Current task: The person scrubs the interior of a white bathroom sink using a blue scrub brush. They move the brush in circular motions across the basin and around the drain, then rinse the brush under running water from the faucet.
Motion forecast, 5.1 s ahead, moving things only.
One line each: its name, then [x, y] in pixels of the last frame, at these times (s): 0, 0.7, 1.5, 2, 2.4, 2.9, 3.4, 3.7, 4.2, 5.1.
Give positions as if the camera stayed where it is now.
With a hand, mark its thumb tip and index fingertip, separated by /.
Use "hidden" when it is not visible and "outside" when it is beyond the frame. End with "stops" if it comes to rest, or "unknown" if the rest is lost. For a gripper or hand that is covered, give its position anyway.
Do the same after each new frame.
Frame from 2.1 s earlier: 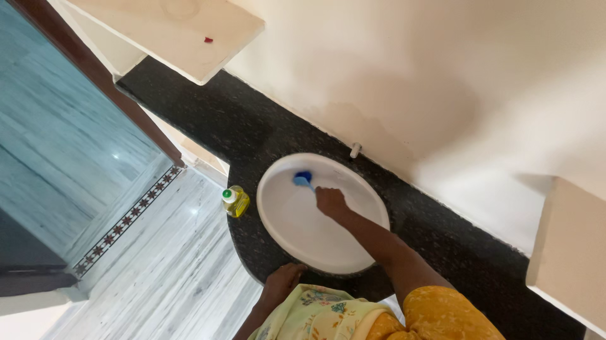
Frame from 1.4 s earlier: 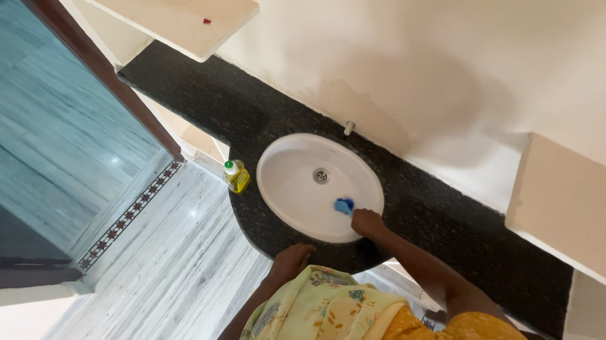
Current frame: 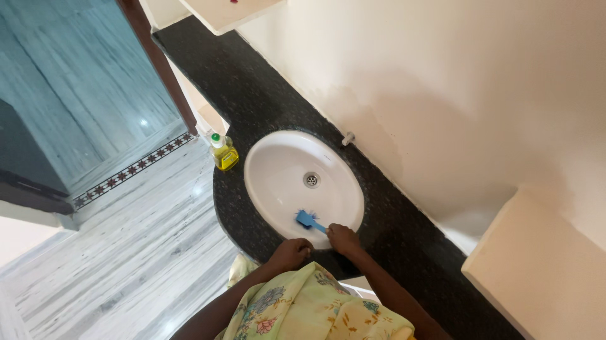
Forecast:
blue scrub brush: [309, 221] [306, 170] [302, 180] [328, 210] [328, 212] [322, 220] [286, 161] [333, 206] [292, 189] [324, 219]
left hand: [308, 251]/[310, 249] [286, 231]/[291, 229] [296, 200]/[298, 198] [308, 206]/[310, 208] [305, 208]/[308, 212] [301, 213]/[303, 217] [276, 171]/[276, 172] [313, 202]/[314, 209] [280, 191]/[281, 194] [361, 261]/[371, 260]
right hand: [327, 230]/[330, 235] [311, 189]/[314, 190] [302, 237]/[304, 224] [310, 243]/[307, 238] [309, 243]/[307, 238] [308, 245]/[306, 240] [309, 247]/[307, 244] [309, 248]/[307, 245] [310, 248]/[307, 245] [340, 223]/[338, 221]

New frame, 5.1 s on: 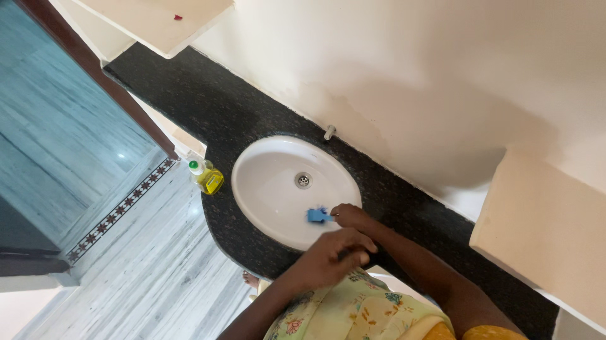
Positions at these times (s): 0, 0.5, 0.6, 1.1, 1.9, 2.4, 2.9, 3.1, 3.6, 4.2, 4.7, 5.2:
blue scrub brush: [319, 216] [296, 149] [288, 144] [248, 167] [262, 177] [343, 214] [271, 161] [315, 177] [266, 169] [286, 220] [346, 222] [277, 221]
left hand: [357, 257]/[367, 254] [360, 300]/[388, 285] [341, 251]/[361, 231] [269, 182]/[267, 186] [275, 192]/[283, 196] [320, 203]/[325, 204] [315, 229]/[319, 227] [315, 229]/[319, 228] [316, 242]/[319, 249] [313, 245]/[316, 216] [373, 262]/[370, 229] [309, 253]/[307, 237]
right hand: [336, 216]/[333, 215] [317, 163]/[312, 158] [308, 159]/[306, 156] [267, 185]/[269, 189] [279, 202]/[282, 197] [349, 192]/[352, 194] [289, 156]/[293, 160] [323, 177]/[326, 179] [281, 182]/[282, 183] [311, 236]/[308, 234] [361, 244]/[358, 240] [308, 240]/[307, 240]

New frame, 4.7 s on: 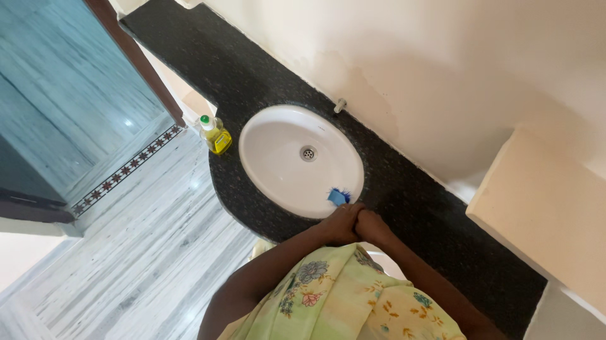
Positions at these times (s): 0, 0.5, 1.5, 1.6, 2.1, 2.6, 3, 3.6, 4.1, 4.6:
blue scrub brush: [340, 198] [272, 192] [268, 189] [274, 191] [243, 154] [280, 120] [331, 142] [291, 189] [308, 192] [291, 144]
left hand: [362, 237]/[364, 206] [300, 223]/[300, 208] [295, 219]/[297, 189] [296, 224]/[299, 192] [265, 188]/[256, 164] [279, 192]/[275, 170] [290, 208]/[293, 189] [295, 202]/[290, 204] [296, 195]/[298, 195] [294, 157]/[293, 155]
right hand: [353, 222]/[350, 219] [301, 215]/[300, 215] [295, 202]/[294, 209] [299, 205]/[299, 213] [264, 169]/[262, 175] [294, 145]/[294, 144] [343, 159]/[346, 161] [289, 211]/[289, 214] [302, 207]/[305, 203] [303, 216]/[303, 215]

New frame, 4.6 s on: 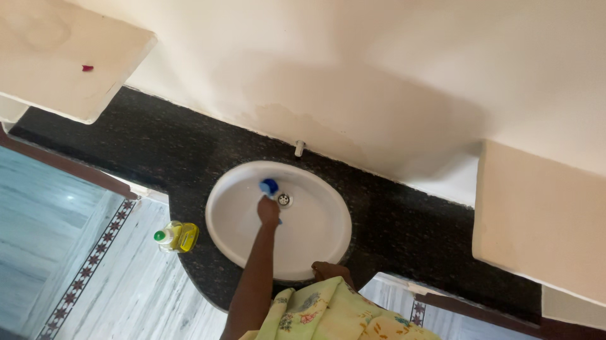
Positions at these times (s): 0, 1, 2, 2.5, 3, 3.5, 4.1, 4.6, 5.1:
blue scrub brush: [269, 189] [309, 233] [266, 179] [322, 237] [298, 192] [270, 198] [307, 213] [322, 217] [290, 260]
left hand: [277, 201]/[275, 199] [301, 245]/[302, 240] [317, 250]/[320, 246] [317, 252]/[320, 248] [298, 260]/[302, 257] [278, 256]/[276, 246] [288, 267]/[286, 252] [293, 279]/[292, 262] [317, 286]/[322, 260]
right hand: [314, 271]/[313, 268] [309, 260]/[310, 250] [289, 178]/[292, 180] [337, 230]/[341, 229] [312, 202]/[315, 204] [284, 214]/[287, 216] [312, 230]/[315, 232] [333, 235]/[336, 235] [318, 277]/[316, 279]

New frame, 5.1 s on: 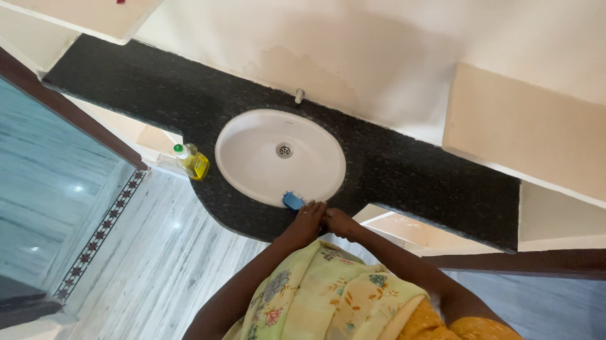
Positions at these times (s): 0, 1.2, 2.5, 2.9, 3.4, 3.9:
blue scrub brush: [294, 202] [252, 185] [276, 143] [296, 186] [317, 209] [254, 193]
left hand: [319, 225]/[324, 202] [283, 204]/[273, 183] [294, 212]/[283, 194] [314, 208]/[305, 188] [358, 215]/[347, 201] [294, 198]/[287, 189]
right hand: [321, 217]/[318, 220] [282, 189]/[284, 194] [296, 153]/[298, 154] [318, 191]/[321, 191] [346, 208]/[346, 210] [290, 194]/[290, 193]

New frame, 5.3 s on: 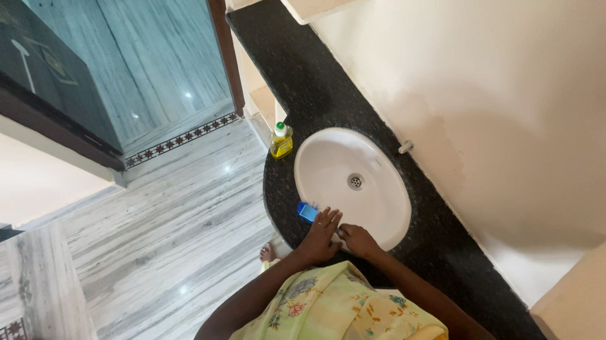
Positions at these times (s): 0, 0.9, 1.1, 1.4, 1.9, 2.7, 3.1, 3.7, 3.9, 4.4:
blue scrub brush: [309, 212] [326, 135] [349, 136] [381, 152] [410, 187] [408, 229] [408, 225] [319, 224] [332, 235] [330, 234]
left hand: [340, 245]/[339, 214] [329, 200]/[328, 180] [336, 213]/[337, 196] [352, 228]/[357, 214] [371, 253]/[376, 240] [403, 268]/[413, 246] [413, 264]/[425, 244] [347, 255]/[350, 244] [362, 264]/[366, 245] [349, 267]/[362, 243]
right hand: [339, 232]/[342, 234] [344, 156]/[345, 158] [364, 155]/[366, 158] [390, 169]/[392, 172] [422, 208]/[417, 215] [418, 254]/[417, 260] [420, 251]/[420, 253] [345, 248]/[346, 251] [359, 252]/[360, 249] [359, 253]/[359, 254]

